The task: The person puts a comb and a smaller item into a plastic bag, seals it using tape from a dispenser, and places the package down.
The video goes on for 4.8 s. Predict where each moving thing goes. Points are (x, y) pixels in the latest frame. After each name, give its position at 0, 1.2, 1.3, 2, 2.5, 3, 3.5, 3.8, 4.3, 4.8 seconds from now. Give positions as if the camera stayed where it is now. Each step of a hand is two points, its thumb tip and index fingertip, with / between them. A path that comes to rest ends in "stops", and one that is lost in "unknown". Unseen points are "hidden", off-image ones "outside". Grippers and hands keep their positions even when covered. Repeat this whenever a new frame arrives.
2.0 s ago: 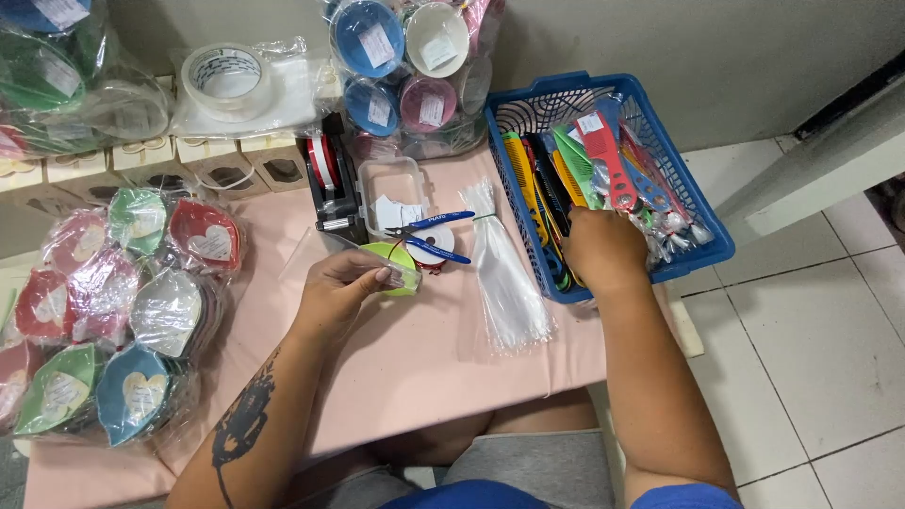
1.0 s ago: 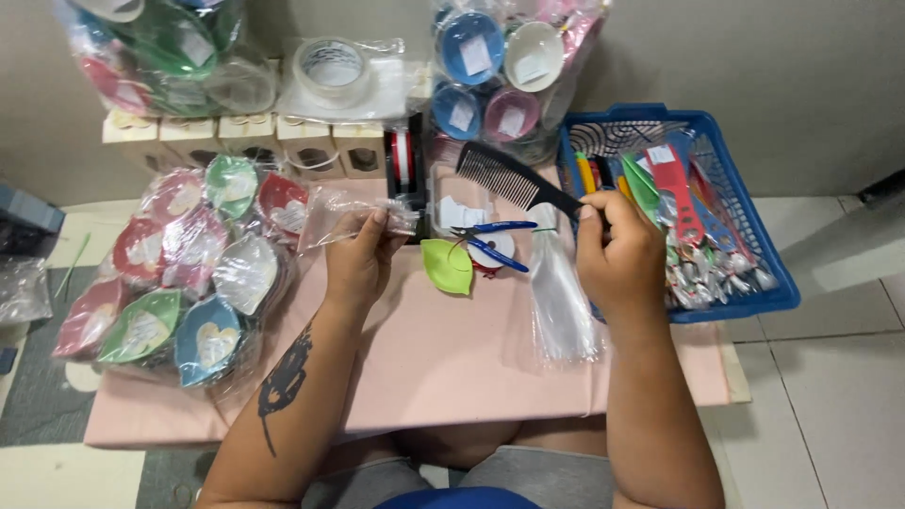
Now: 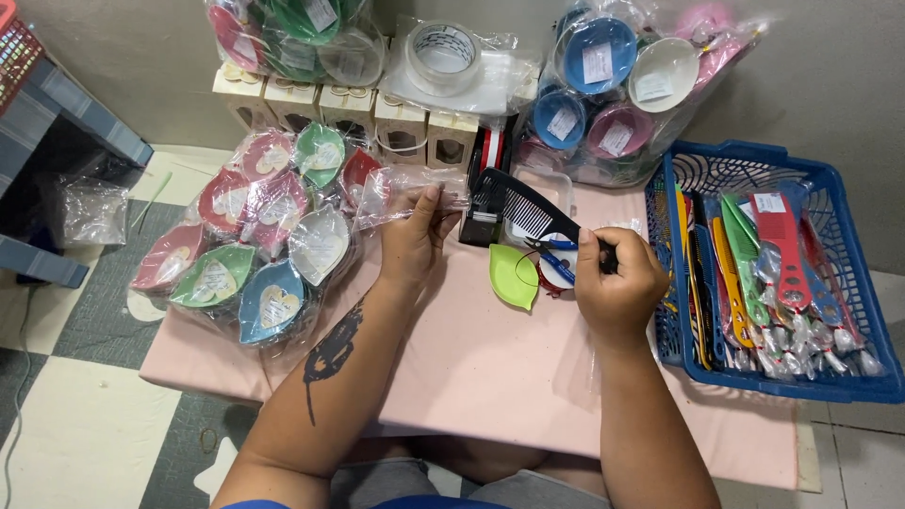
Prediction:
clear plastic bag: (410, 195) (432, 198) stops
left hand: (433, 189)/(434, 192) (455, 196)/(455, 200) (456, 194)/(455, 200) (454, 197)/(456, 208) (455, 196)/(455, 207) (458, 196)/(454, 192) (449, 193)/(454, 202) (445, 191)/(452, 199) (452, 194)/(455, 204) (458, 198)/(456, 199)

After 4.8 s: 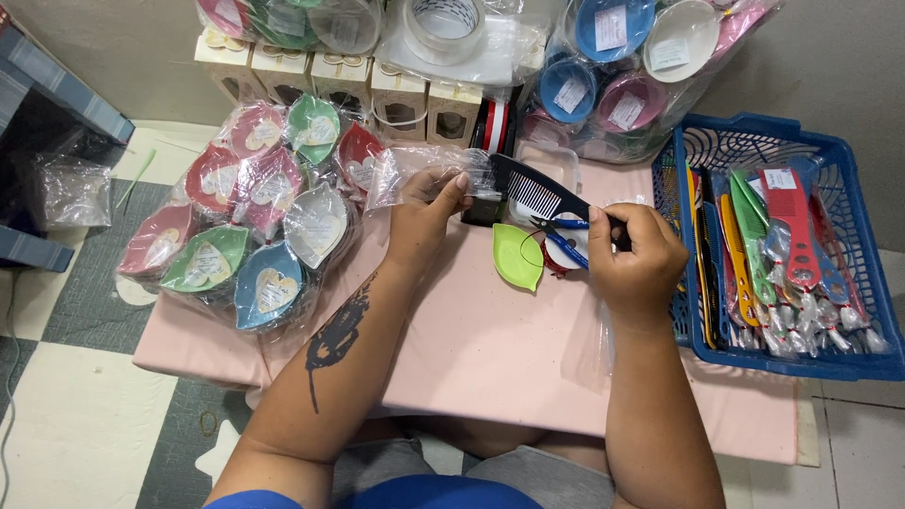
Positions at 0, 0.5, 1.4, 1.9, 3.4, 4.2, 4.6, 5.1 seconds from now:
black comb: (554, 195) (560, 197) (549, 205) (521, 219) (506, 193) (495, 199) (514, 191) (508, 194)
clear plastic bag: (431, 178) (443, 180) (446, 183) (456, 193) (509, 192) (507, 193) (529, 187) (526, 190)
left hand: (463, 177)/(460, 177) (472, 180)/(466, 171) (475, 185)/(470, 178) (494, 210)/(487, 208) (467, 185)/(472, 185) (476, 191)/(488, 181) (447, 176)/(468, 165) (470, 188)/(477, 180)
right hand: (600, 207)/(603, 219) (617, 202)/(613, 220) (602, 205)/(600, 223) (565, 219)/(566, 236) (593, 203)/(596, 198) (578, 208)/(587, 201) (600, 200)/(612, 189) (607, 199)/(604, 194)

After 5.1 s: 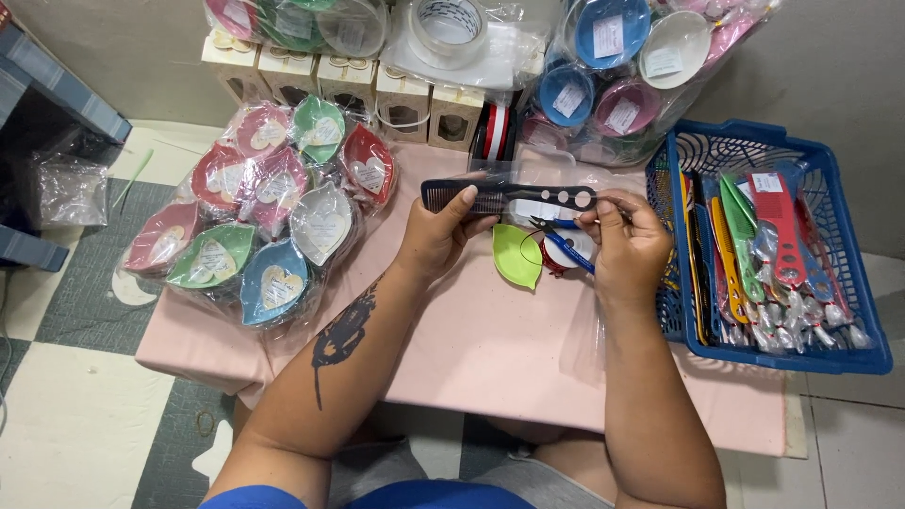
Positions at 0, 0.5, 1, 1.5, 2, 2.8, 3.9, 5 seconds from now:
black comb: (509, 195) (476, 171) (476, 169) (474, 172) (474, 174) (481, 183) (480, 184) (516, 183)
clear plastic bag: (526, 191) (499, 160) (498, 160) (496, 165) (497, 168) (516, 180) (505, 181) (534, 177)
small white paper label: hidden hidden hidden hidden (627, 180) (619, 189) (581, 189) (596, 180)
left hand: (472, 188)/(479, 181) (435, 164)/(433, 169) (435, 163)/(435, 165) (432, 166)/(435, 166) (426, 163)/(437, 171) (432, 168)/(448, 163) (440, 176)/(444, 176) (444, 169)/(451, 166)
right hand: (604, 200)/(601, 195) (570, 208)/(561, 198) (522, 205)/(548, 188) (559, 172)/(564, 179) (633, 184)/(633, 159) (636, 185)/(639, 181) (597, 191)/(605, 189) (629, 187)/(626, 176)

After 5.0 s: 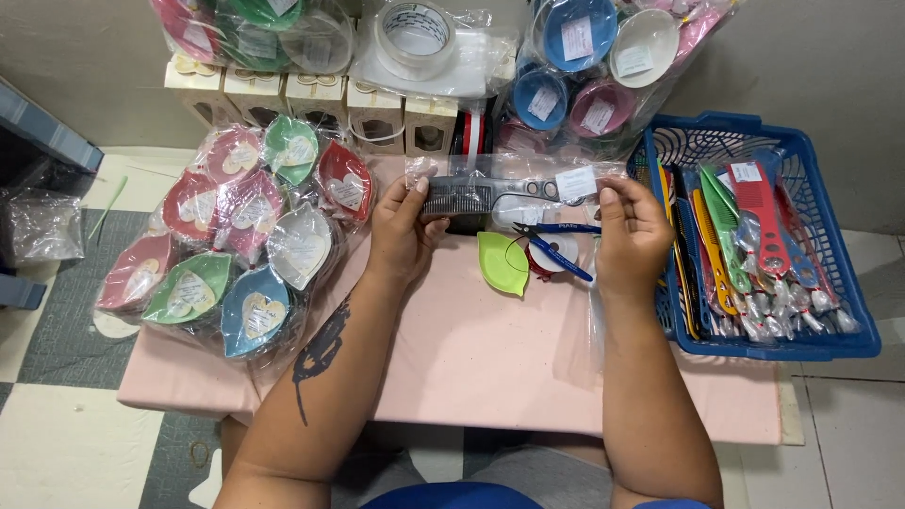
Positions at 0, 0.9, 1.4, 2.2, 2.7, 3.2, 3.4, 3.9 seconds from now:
black comb: (495, 192) (527, 203) (540, 209) (548, 218) (556, 215) (555, 219) (554, 222) (549, 228)
clear plastic bag: (513, 185) (551, 190) (561, 196) (574, 208) (579, 204) (575, 203) (575, 206) (565, 210)
small white paper label: (575, 184) (576, 192) (552, 211) (501, 233) (508, 235) (507, 245) (509, 249) (509, 263)
left hand: (422, 182)/(429, 178) (463, 209)/(464, 196) (479, 223)/(487, 219) (472, 216)/(487, 213) (479, 218)/(486, 210) (485, 230)/(485, 226) (486, 237)/(486, 236) (498, 248)/(495, 245)
right hand: (608, 190)/(605, 179) (604, 201)/(595, 194) (623, 195)/(625, 194) (547, 217)/(544, 226) (540, 223)/(543, 230) (560, 213)/(551, 223) (565, 210)/(552, 212) (543, 223)/(535, 216)

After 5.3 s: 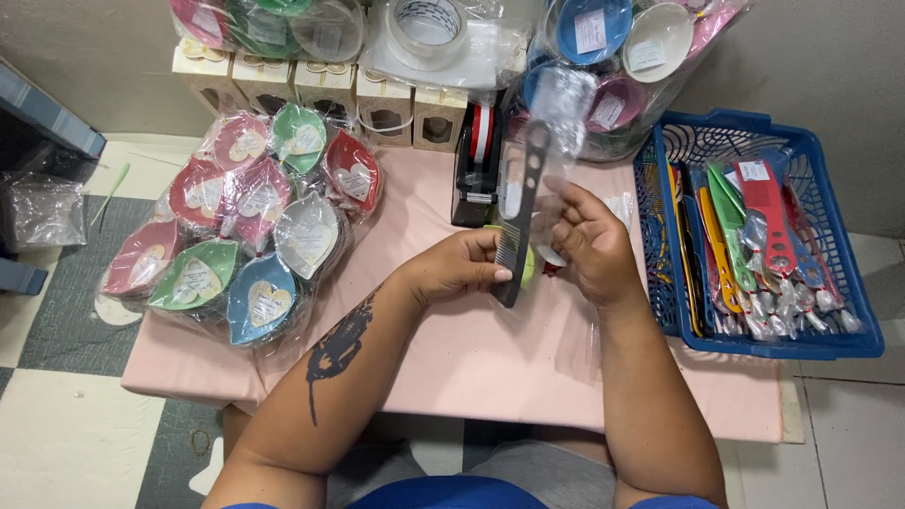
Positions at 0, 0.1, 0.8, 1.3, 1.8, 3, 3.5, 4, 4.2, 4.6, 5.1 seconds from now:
black comb: (522, 212) (503, 191) (462, 216) (484, 216) (471, 222) (455, 224) (454, 215) (476, 201) stops
clear plastic bag: (537, 184) (509, 163) (439, 198) (460, 200) (447, 206) (433, 210) (433, 200) (460, 184) (463, 191) (458, 187) (461, 183)
left hand: (511, 277)/(514, 260) (511, 254)/(509, 239) (481, 213)/(488, 205) (421, 173)/(436, 165) (490, 227)/(500, 203) (455, 212)/(468, 213) (441, 207)/(477, 188) (495, 221)/(490, 226) (500, 226)/(494, 235) (499, 213)/(503, 219) (493, 214)/(498, 220)
right hand: (551, 226)/(548, 182) (553, 225)/(541, 194) (528, 238)/(518, 213) (560, 221)/(540, 207) (544, 228)/(524, 210) (526, 252)/(509, 238) (525, 246)/(510, 237) (532, 236)/(532, 203) (538, 226)/(528, 211) (527, 233)/(510, 217) (529, 235)/(514, 214)

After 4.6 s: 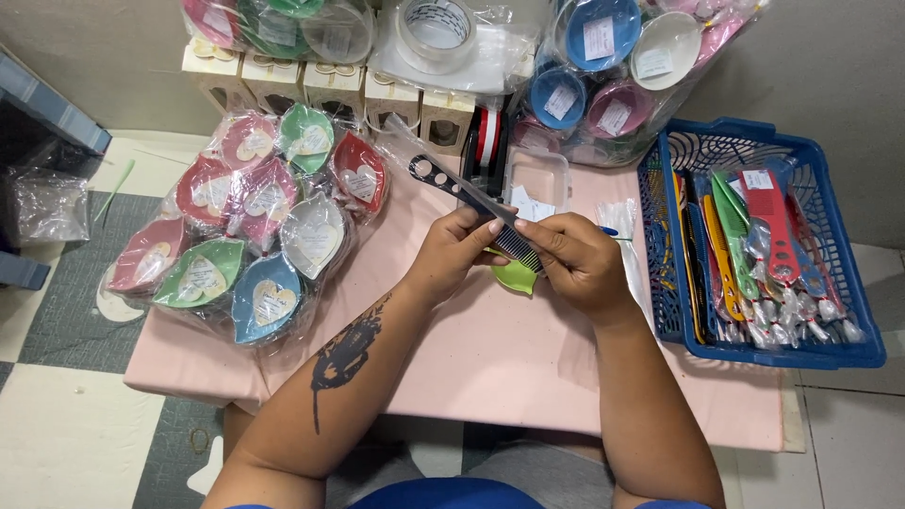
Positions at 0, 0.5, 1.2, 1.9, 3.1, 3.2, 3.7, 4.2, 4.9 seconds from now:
black comb: (478, 206) (482, 205) (486, 218) (486, 224) (474, 198) (472, 201) (464, 209) (461, 198) (471, 200)
clear plastic bag: (464, 191) (467, 187) (468, 201) (458, 213) (454, 185) (450, 190) (443, 199) (442, 186) (453, 189)
left hand: (504, 218)/(508, 223) (498, 218)/(503, 224) (501, 229)/(505, 221) (444, 196)/(452, 195) (420, 197)/(458, 161) (496, 231)/(502, 197) (490, 208)/(498, 212) (480, 201)/(482, 207) (492, 207)/(493, 212)
right hand: (533, 238)/(516, 222) (534, 241)/(520, 219) (549, 230)/(547, 210) (550, 227)/(537, 212) (546, 231)/(537, 219) (547, 229)/(535, 221) (534, 235)/(514, 225) (529, 241)/(515, 231) (535, 232)/(536, 228)

